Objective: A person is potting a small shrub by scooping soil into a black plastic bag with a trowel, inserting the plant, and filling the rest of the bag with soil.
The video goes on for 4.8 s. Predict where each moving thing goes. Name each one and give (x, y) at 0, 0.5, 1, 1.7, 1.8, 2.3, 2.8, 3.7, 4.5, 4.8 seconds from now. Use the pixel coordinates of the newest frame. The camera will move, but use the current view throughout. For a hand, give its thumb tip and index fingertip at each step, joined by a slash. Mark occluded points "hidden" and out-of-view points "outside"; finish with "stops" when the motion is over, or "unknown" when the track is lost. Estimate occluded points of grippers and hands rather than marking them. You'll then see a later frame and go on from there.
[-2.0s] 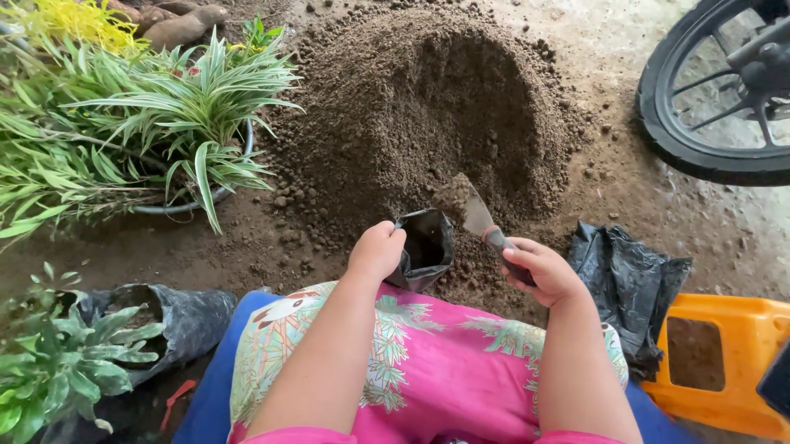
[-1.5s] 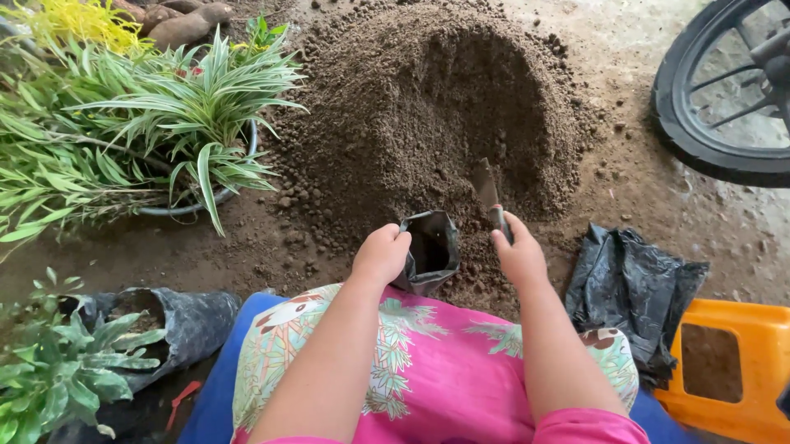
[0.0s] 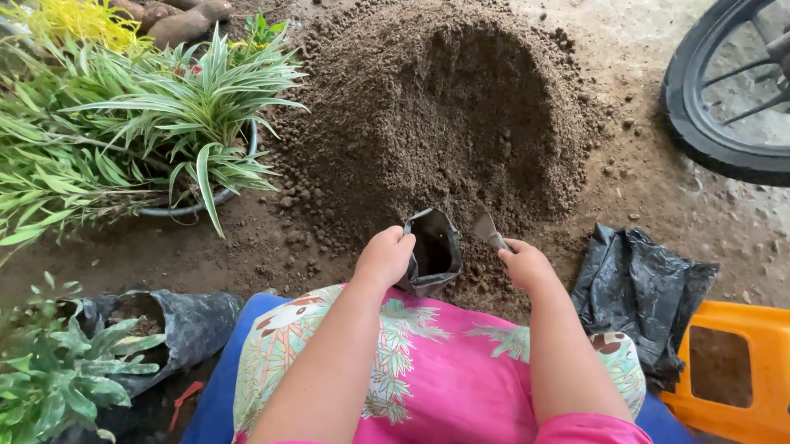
metal trowel with dark handle: (494, 238) (485, 241) (499, 225) (501, 212) (513, 203) (489, 233) (490, 237) (485, 236) stops
right hand: (500, 251)/(504, 244) (492, 248)/(493, 243) (514, 238)/(509, 225) (522, 243)/(523, 216) (525, 230)/(531, 214) (489, 246)/(498, 237) (497, 244)/(492, 247) (511, 264)/(501, 233) (488, 241)/(491, 234) (491, 243)/(485, 241)

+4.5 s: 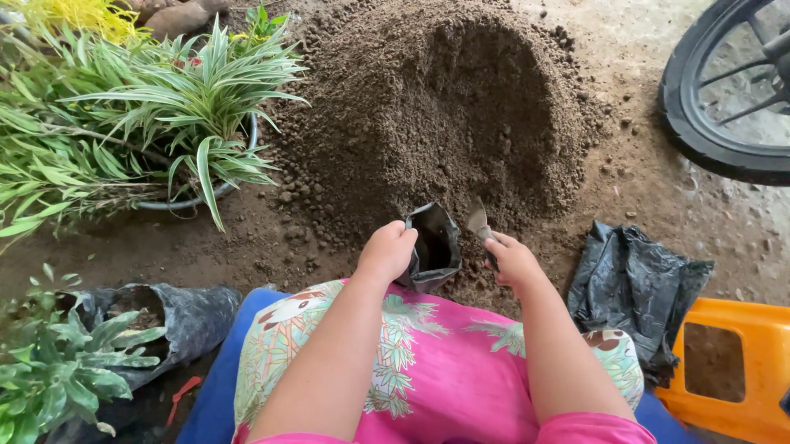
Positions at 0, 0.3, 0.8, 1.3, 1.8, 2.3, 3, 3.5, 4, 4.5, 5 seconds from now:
metal trowel with dark handle: (484, 231) (481, 234) (492, 227) (492, 227) (528, 213) (522, 203) (493, 224) (483, 235) (501, 219) (513, 229) (484, 244)
right hand: (487, 237)/(490, 230) (490, 239)/(484, 237) (505, 238)/(497, 234) (525, 252)/(502, 228) (529, 239)/(540, 221) (517, 222)/(529, 212) (496, 242)/(502, 230) (494, 244)/(486, 242) (530, 240)/(509, 223) (530, 242)/(528, 234) (495, 243)/(493, 255)

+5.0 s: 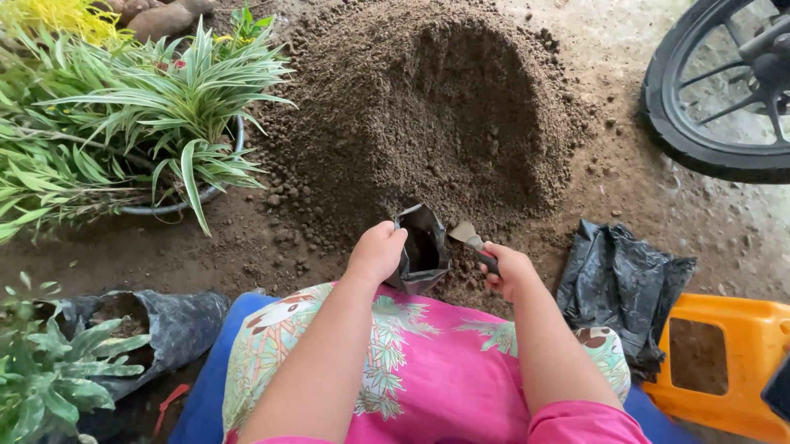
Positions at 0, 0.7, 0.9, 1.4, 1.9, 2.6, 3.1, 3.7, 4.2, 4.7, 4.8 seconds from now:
metal trowel with dark handle: (475, 243) (467, 244) (467, 244) (467, 245) (463, 245) (492, 223) (507, 209) (470, 246) (488, 221) (492, 210) (500, 193)
right hand: (485, 242)/(484, 254) (471, 257)/(478, 259) (472, 258)/(478, 260) (472, 258)/(478, 258) (465, 248)/(467, 253) (502, 240)/(499, 231) (511, 233)/(521, 225) (474, 254)/(476, 252) (495, 237)/(497, 229) (506, 243)/(511, 220) (503, 224)/(512, 208)

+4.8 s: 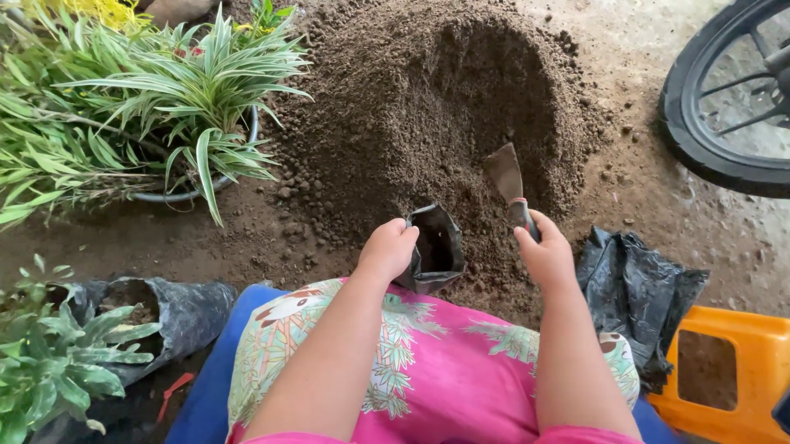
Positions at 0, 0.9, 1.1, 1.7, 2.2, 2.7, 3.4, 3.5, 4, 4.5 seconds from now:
metal trowel with dark handle: (515, 196) (490, 228) (492, 238) (492, 234) (500, 227) (525, 213) (513, 174) (503, 189) (500, 174) (502, 230)
right hand: (517, 228)/(526, 212) (492, 247)/(499, 234) (502, 250)/(505, 244) (501, 245)/(499, 238) (522, 251)/(515, 231) (522, 239)/(532, 223) (508, 197)/(516, 182) (498, 212)/(503, 192) (494, 203)/(497, 180) (512, 239)/(515, 235)

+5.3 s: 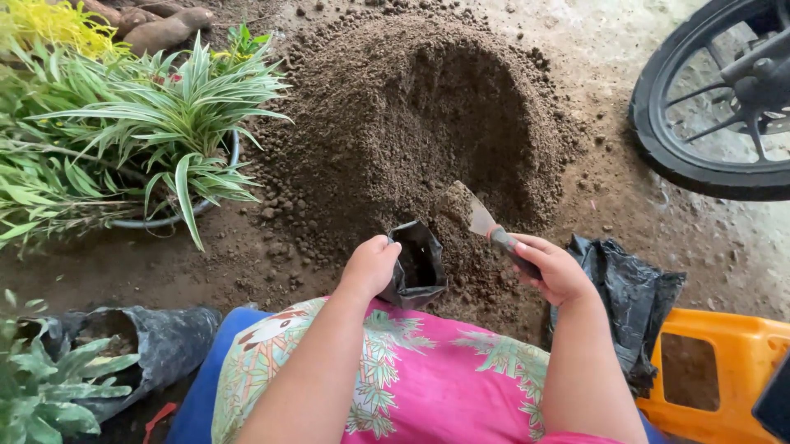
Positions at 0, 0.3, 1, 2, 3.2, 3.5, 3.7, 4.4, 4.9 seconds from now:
metal trowel with dark handle: (491, 229) (471, 249) (484, 255) (466, 252) (472, 245) (472, 249) (477, 250) (484, 236) (487, 218)
right hand: (516, 245)/(508, 233) (500, 271)/(501, 248) (497, 261)/(496, 259) (497, 276)/(500, 253) (479, 256)/(484, 249) (483, 258)/(483, 252) (489, 260)/(490, 252) (513, 256)/(505, 236) (500, 243)/(501, 226)

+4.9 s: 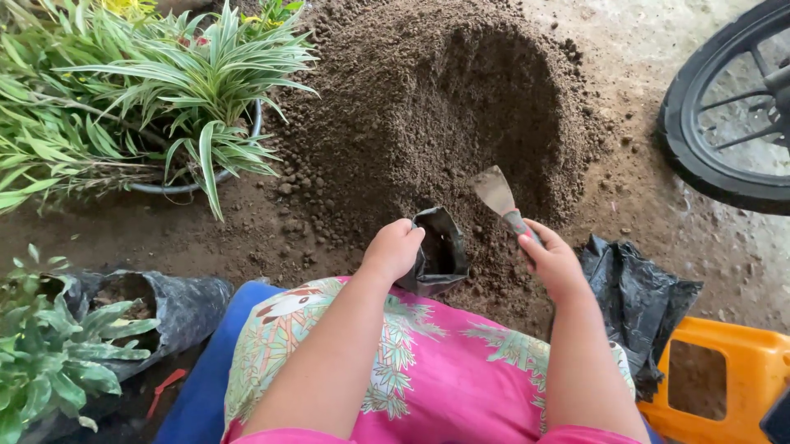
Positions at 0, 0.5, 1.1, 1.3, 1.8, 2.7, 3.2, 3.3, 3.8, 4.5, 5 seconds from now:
metal trowel with dark handle: (509, 211) (496, 203) (520, 206) (504, 216) (482, 220) (486, 238) (503, 229) (509, 224) (510, 217) (481, 250) (506, 229)
right hand: (520, 238)/(522, 220) (490, 232)/(503, 213) (510, 233)/(524, 214) (500, 241)/(508, 218) (486, 245)/(490, 223) (494, 247)/(496, 237) (519, 251)/(518, 236) (530, 247)/(527, 228) (534, 252)/(537, 222) (490, 257)/(492, 260) (517, 241)/(514, 238)

